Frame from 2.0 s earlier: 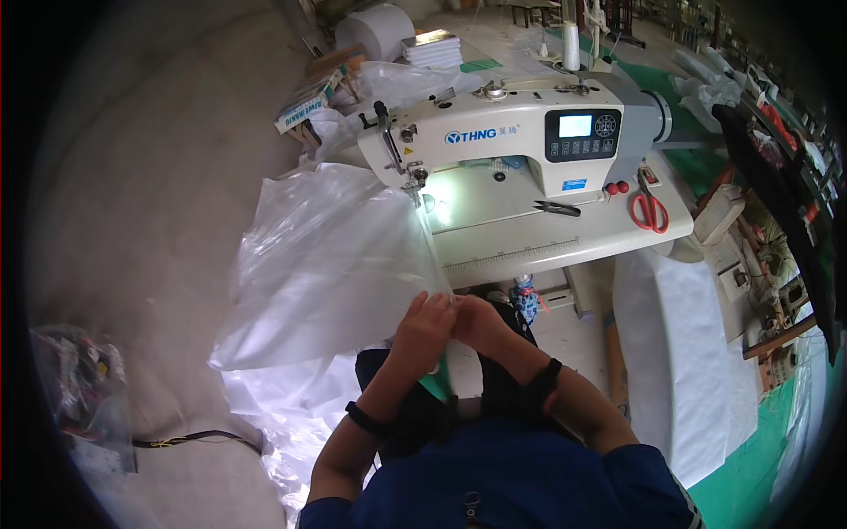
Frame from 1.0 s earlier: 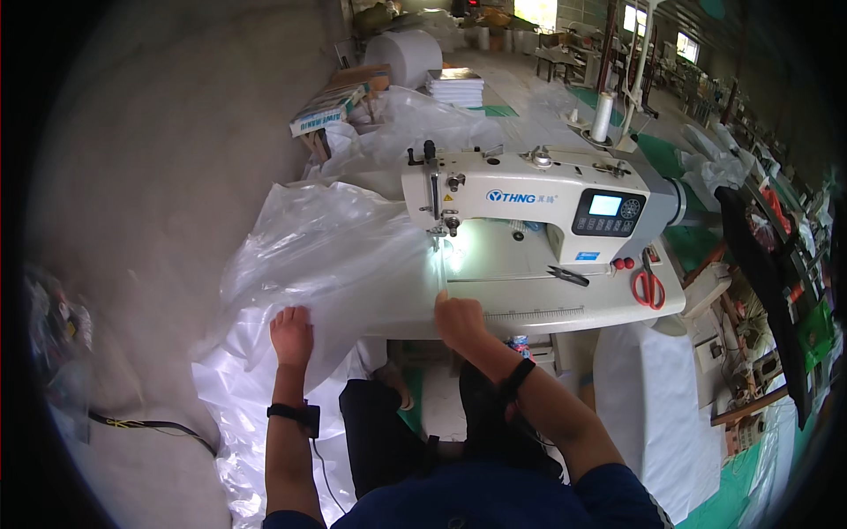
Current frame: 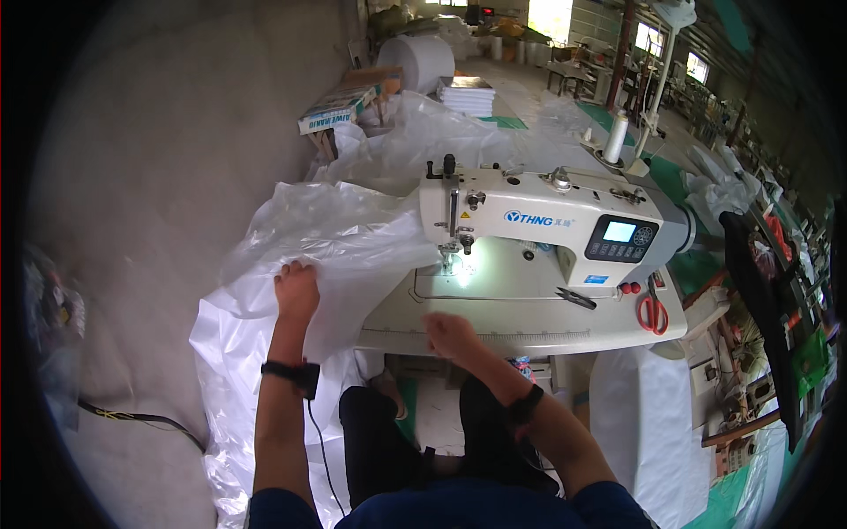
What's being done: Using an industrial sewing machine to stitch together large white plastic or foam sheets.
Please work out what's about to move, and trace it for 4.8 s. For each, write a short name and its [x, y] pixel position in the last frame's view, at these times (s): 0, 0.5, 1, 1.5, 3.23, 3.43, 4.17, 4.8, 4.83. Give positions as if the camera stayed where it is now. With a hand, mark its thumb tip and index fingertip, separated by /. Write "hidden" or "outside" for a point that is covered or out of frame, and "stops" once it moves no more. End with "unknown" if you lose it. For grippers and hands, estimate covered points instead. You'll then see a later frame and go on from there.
translucent plastic sheet: [311, 298] [319, 355] [360, 346] [299, 361] [327, 309] [336, 290] [361, 269] stops
white woven sheet: [646, 423] [646, 423] [646, 423] [646, 423] [646, 423] [646, 423] [688, 453] [677, 442] [677, 443]
left hand: [308, 283]/[309, 275] [451, 462]/[453, 445] [254, 302]/[231, 311] [136, 322]/[122, 310] [437, 284]/[431, 257] [431, 281]/[427, 257] [415, 268]/[412, 251] [416, 274]/[416, 257] [416, 274]/[416, 257]
right hand: [424, 323]/[424, 330] [448, 403]/[440, 404] [517, 428]/[513, 420] [388, 430]/[382, 422] [484, 416]/[472, 411] [629, 475]/[629, 476] outside [637, 528]/outside [636, 526]/[635, 528]

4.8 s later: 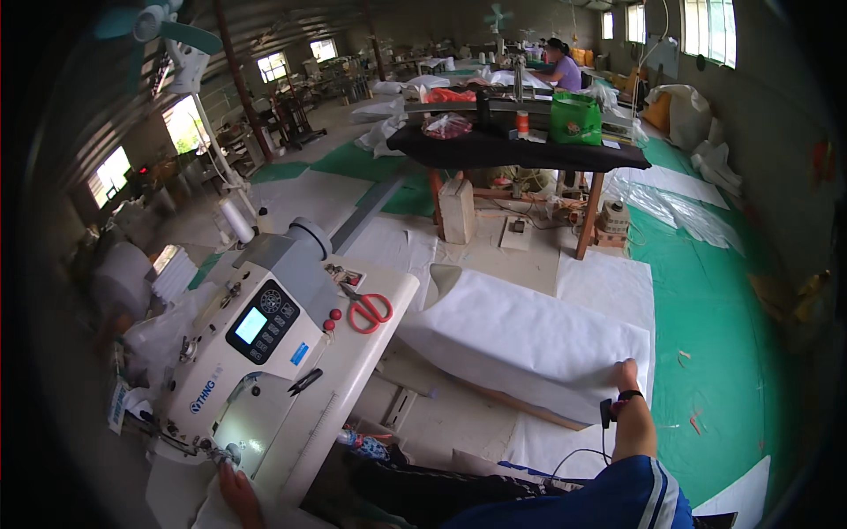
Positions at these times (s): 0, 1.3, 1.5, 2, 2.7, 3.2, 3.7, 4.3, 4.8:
translucent plastic sheet: [218, 510] [216, 504] [216, 503] [214, 503] [213, 501] [214, 497] [213, 492] [214, 494] [215, 499]
right hand: [614, 368]/[617, 368] [627, 361]/[625, 365] [619, 355]/[621, 353] [610, 359]/[620, 354] [630, 348]/[623, 350] [633, 348]/[623, 357] [620, 350]/[619, 354] [622, 355]/[619, 360] [612, 353]/[612, 359]

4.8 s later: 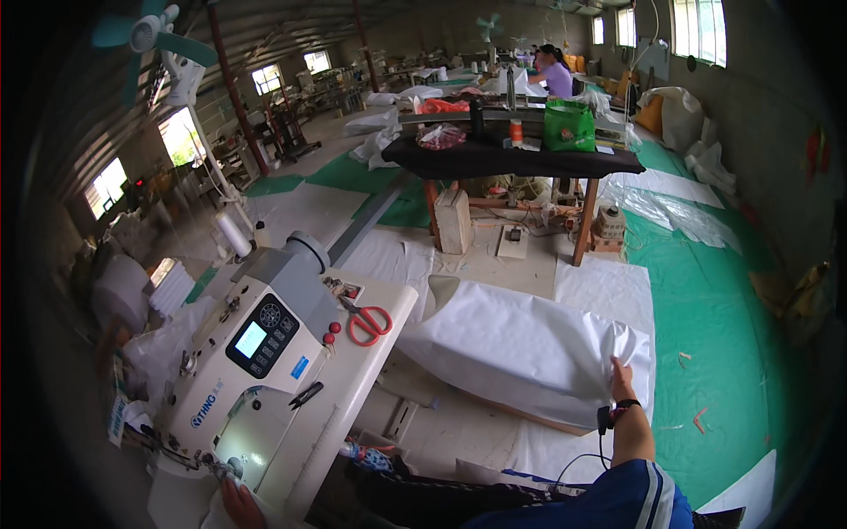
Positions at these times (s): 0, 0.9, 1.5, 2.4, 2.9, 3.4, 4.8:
translucent plastic sheet: [218, 513] [247, 521] stops
white woven sheet: [523, 344] [452, 428] [450, 450] hidden outside outside outside
white woven sheet: hidden hidden hidden [535, 346] [533, 368] [508, 364] [508, 364]
left hand: [242, 488]/[229, 478] [414, 475]/[413, 464] [432, 482]/[422, 473] unknown
right hand: [613, 358]/[612, 363] [487, 444]/[472, 437] [508, 445]/[510, 436] [629, 290]/[634, 290] [554, 369]/[556, 349] [423, 435]/[405, 417] outside

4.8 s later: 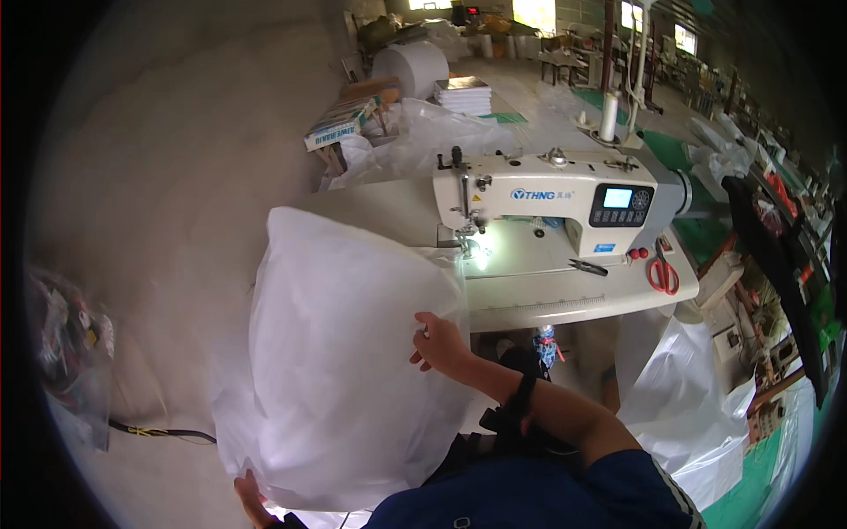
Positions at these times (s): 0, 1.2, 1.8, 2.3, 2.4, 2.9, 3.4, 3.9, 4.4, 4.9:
translucent plastic sheet: [236, 430] [236, 430] [236, 430] [236, 430] [236, 430] [285, 451] [289, 450] [281, 462] [286, 451] [287, 435]
left hand: [244, 465]/[242, 466] [440, 269]/[439, 256] [448, 257]/[444, 245] [446, 270]/[442, 264] [449, 277]/[446, 271] [454, 249]/[453, 250] [455, 257]/[452, 262] [463, 250]/[460, 255] [465, 250]/[464, 255] [470, 256]/[459, 262]
right hand: [420, 329]/[417, 316] [422, 410]/[423, 428] [468, 407]/[474, 421] [448, 392]/[451, 397] [455, 400]/[461, 407] [457, 262]/[452, 270] [461, 270]/[461, 265] [454, 340]/[450, 343] [470, 260]/[461, 269] [467, 279]/[468, 278]

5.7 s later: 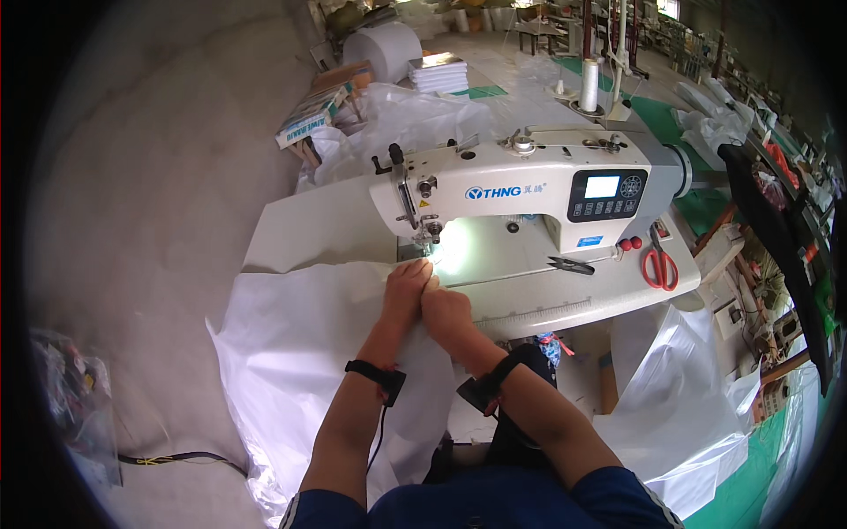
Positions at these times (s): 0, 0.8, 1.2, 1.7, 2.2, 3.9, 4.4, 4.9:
translucent plastic sheet: [267, 496] [268, 500] [273, 508] [264, 495] [274, 505] [242, 473] [250, 494] outside
white woven sheet: [324, 370] [323, 368] [321, 370] [322, 367] [325, 372] [324, 325] [319, 346] [313, 367]
left hand: [433, 284]/[434, 270] [420, 275]/[419, 265] [439, 292]/[433, 277] [435, 287]/[431, 271] [433, 293]/[430, 274] [336, 260]/[332, 244] [336, 338]/[335, 316] [391, 415]/[373, 405]
right hand: [434, 298]/[437, 280] [428, 300]/[435, 278] [448, 331]/[446, 310] [447, 227]/[440, 231] [445, 223]/[449, 245] [398, 470]/[379, 466] [388, 443]/[387, 435] [446, 473]/[437, 466]

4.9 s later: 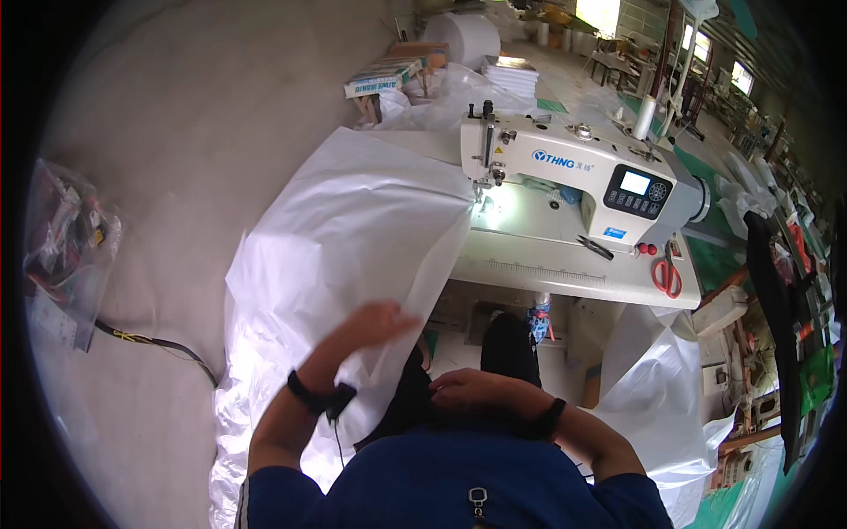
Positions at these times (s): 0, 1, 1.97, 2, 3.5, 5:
translucent plastic sheet: [245, 423] [270, 463] [276, 455] [276, 455] [273, 435] [267, 382]
white woven sheet: [351, 264] [364, 280] [379, 271] [379, 271] [362, 276] [362, 242]
left hand: [411, 325]/[393, 317] [422, 423]/[424, 414] [451, 343]/[444, 346] [455, 349]/[448, 352] [435, 351]/[425, 348] [461, 322]/[453, 322]
right hand: [441, 402]/[431, 396] [451, 317]/[448, 322] [473, 329]/[467, 334] [471, 330]/[464, 335] [445, 359]/[438, 359] [468, 274]/[479, 253]

